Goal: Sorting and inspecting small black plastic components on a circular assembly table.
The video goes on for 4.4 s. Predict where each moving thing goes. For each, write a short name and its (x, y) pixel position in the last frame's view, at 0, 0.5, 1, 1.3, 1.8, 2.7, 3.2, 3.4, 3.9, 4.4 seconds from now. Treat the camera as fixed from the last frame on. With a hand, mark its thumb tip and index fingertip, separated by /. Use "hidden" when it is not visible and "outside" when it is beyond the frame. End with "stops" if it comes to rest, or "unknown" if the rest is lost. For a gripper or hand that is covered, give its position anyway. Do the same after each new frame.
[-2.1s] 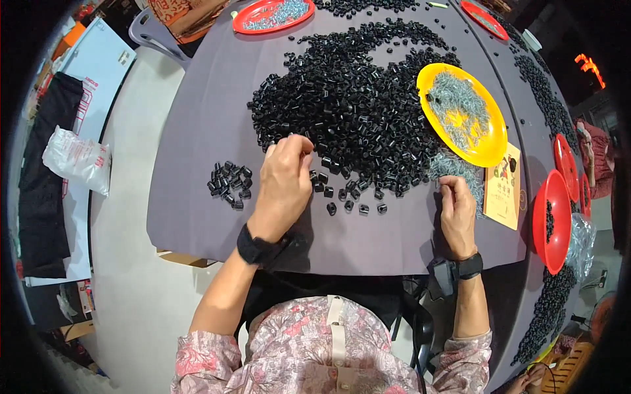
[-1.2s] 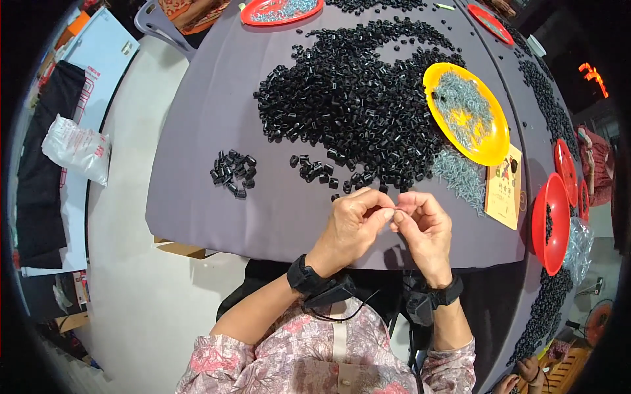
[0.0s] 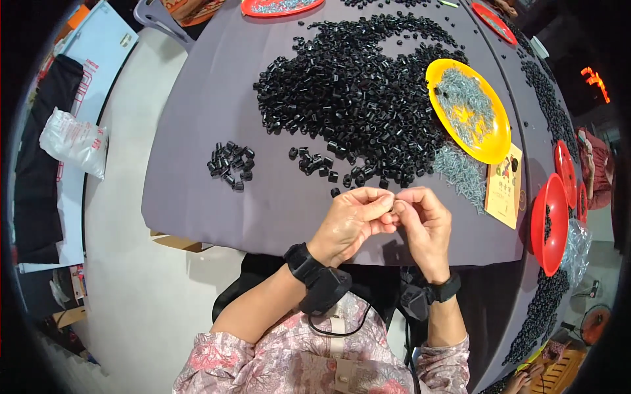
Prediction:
small black plastic insert: hidden (373, 204) (362, 203) (335, 199) (292, 193) (313, 193) (323, 199) (323, 200) (330, 202) (335, 204)
small black plastic cap: hidden hidden hidden hidden hidden (334, 184) (335, 202) (336, 207) (353, 197) (339, 204)
tiny metal spring: hidden (377, 206) (346, 201) (327, 198) (297, 193) (317, 195) (325, 198) (328, 199) (335, 203) hidden
left hand: (384, 195)/(393, 197) (363, 203)/(370, 195) (352, 203)/(356, 198) (331, 208)/(334, 202) (279, 194)/(279, 187) (301, 195)/(302, 188) (310, 198)/(314, 190) (311, 201)/(314, 193) (319, 204)/(321, 196) (327, 204)/(331, 197)
right hand: (399, 202)/(396, 198) (387, 210)/(386, 205) (371, 211)/(369, 207) (348, 213)/(342, 210) (307, 154)/(302, 146) (337, 188)/(335, 175) (339, 206)/(336, 190) (340, 214)/(329, 197) (353, 202)/(352, 189) (342, 208)/(341, 202)

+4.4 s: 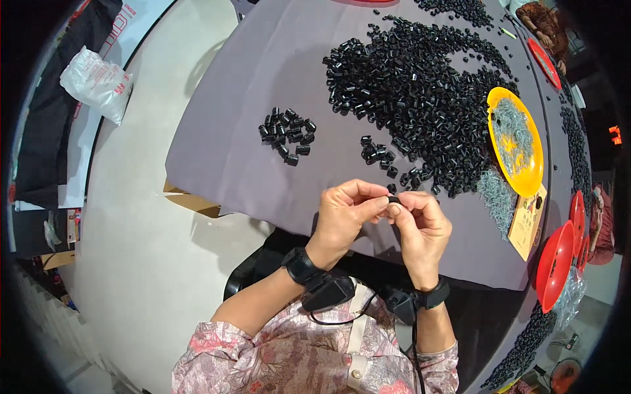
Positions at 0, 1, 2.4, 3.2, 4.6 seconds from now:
left hand: (382, 197)/(386, 191) (383, 207)/(383, 210) (314, 157)/(316, 152) (360, 147)/(365, 140) (402, 210)/(404, 204)
right hand: (396, 204)/(398, 199) (394, 212)/(393, 200) (482, 195)/(484, 198) (468, 216)/(470, 208) (417, 209)/(413, 203)

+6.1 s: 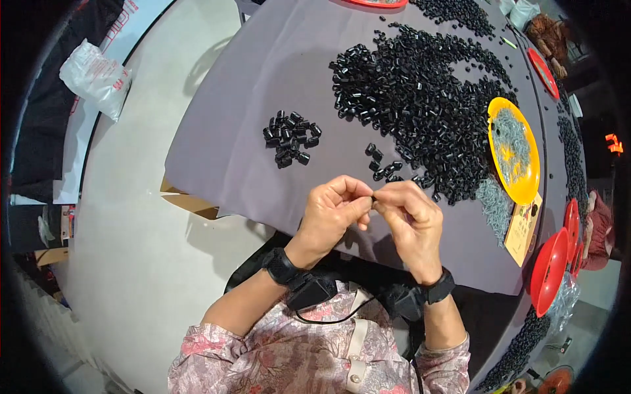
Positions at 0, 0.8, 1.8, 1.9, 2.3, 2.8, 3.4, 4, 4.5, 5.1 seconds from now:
small black plastic insert: (374, 199) (364, 188) hidden hidden hidden hidden hidden hidden hidden hidden
left hand: (369, 200)/(371, 195) (360, 188)/(361, 182) (382, 202)/(384, 197) (384, 203)/(387, 198) (388, 212)/(393, 204) (383, 214)/(388, 207) (386, 214)/(392, 210) (328, 156)/(331, 148) (371, 154)/(372, 148) (363, 146)/(365, 144)
right hand: (383, 205)/(381, 197) (390, 169)/(389, 161) (396, 204)/(395, 198) (397, 206)/(395, 199) (387, 230)/(392, 212) (383, 225)/(387, 217) (391, 226)/(393, 205) (486, 215)/(487, 209) (486, 218)/(489, 211) (469, 225)/(471, 215)

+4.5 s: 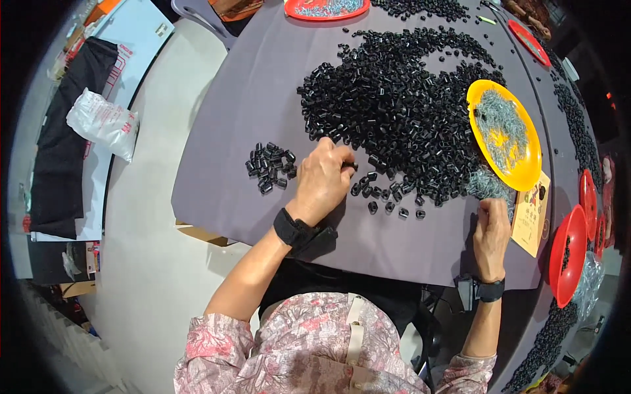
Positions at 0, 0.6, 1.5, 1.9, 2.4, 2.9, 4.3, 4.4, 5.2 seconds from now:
small black plastic insert: hidden hidden (357, 148) (376, 178) (377, 197) (378, 216) (357, 217) (358, 216) (370, 218)
tiny metal spring: hidden hidden hidden (421, 212) (380, 217) (384, 220) hidden hidden (376, 220)
left hand: (349, 169)/(350, 163) (341, 162)/(343, 160) (358, 153)/(357, 144) (371, 183)/(372, 179) (371, 214)/(381, 207) (370, 213)/(377, 207) (348, 217)/(352, 211) (349, 217)/(353, 211) (365, 220)/(368, 212)
right hand: (485, 212)/(485, 204) (464, 223)/(463, 212) (459, 228)/(457, 219) (424, 219)/(422, 215) (382, 219)/(380, 214) (386, 223)/(390, 210) (385, 211)/(381, 199) (387, 211)/(382, 198) (384, 219)/(381, 207)

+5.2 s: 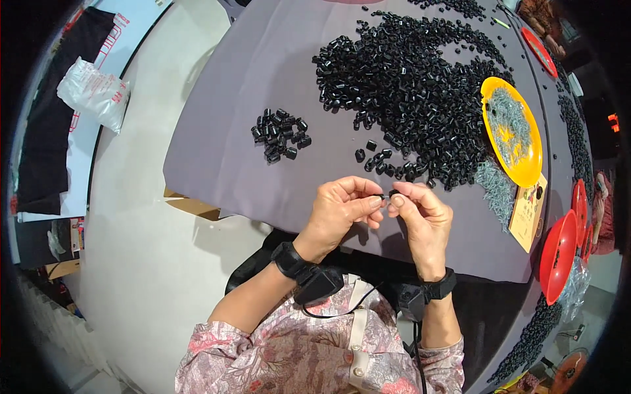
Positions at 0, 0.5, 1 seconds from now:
left hand: (376, 197)/(378, 190) (381, 201)/(386, 196) (387, 211)/(395, 201)
right hand: (395, 198)/(393, 185) (392, 205)/(392, 195) (397, 210)/(395, 195)

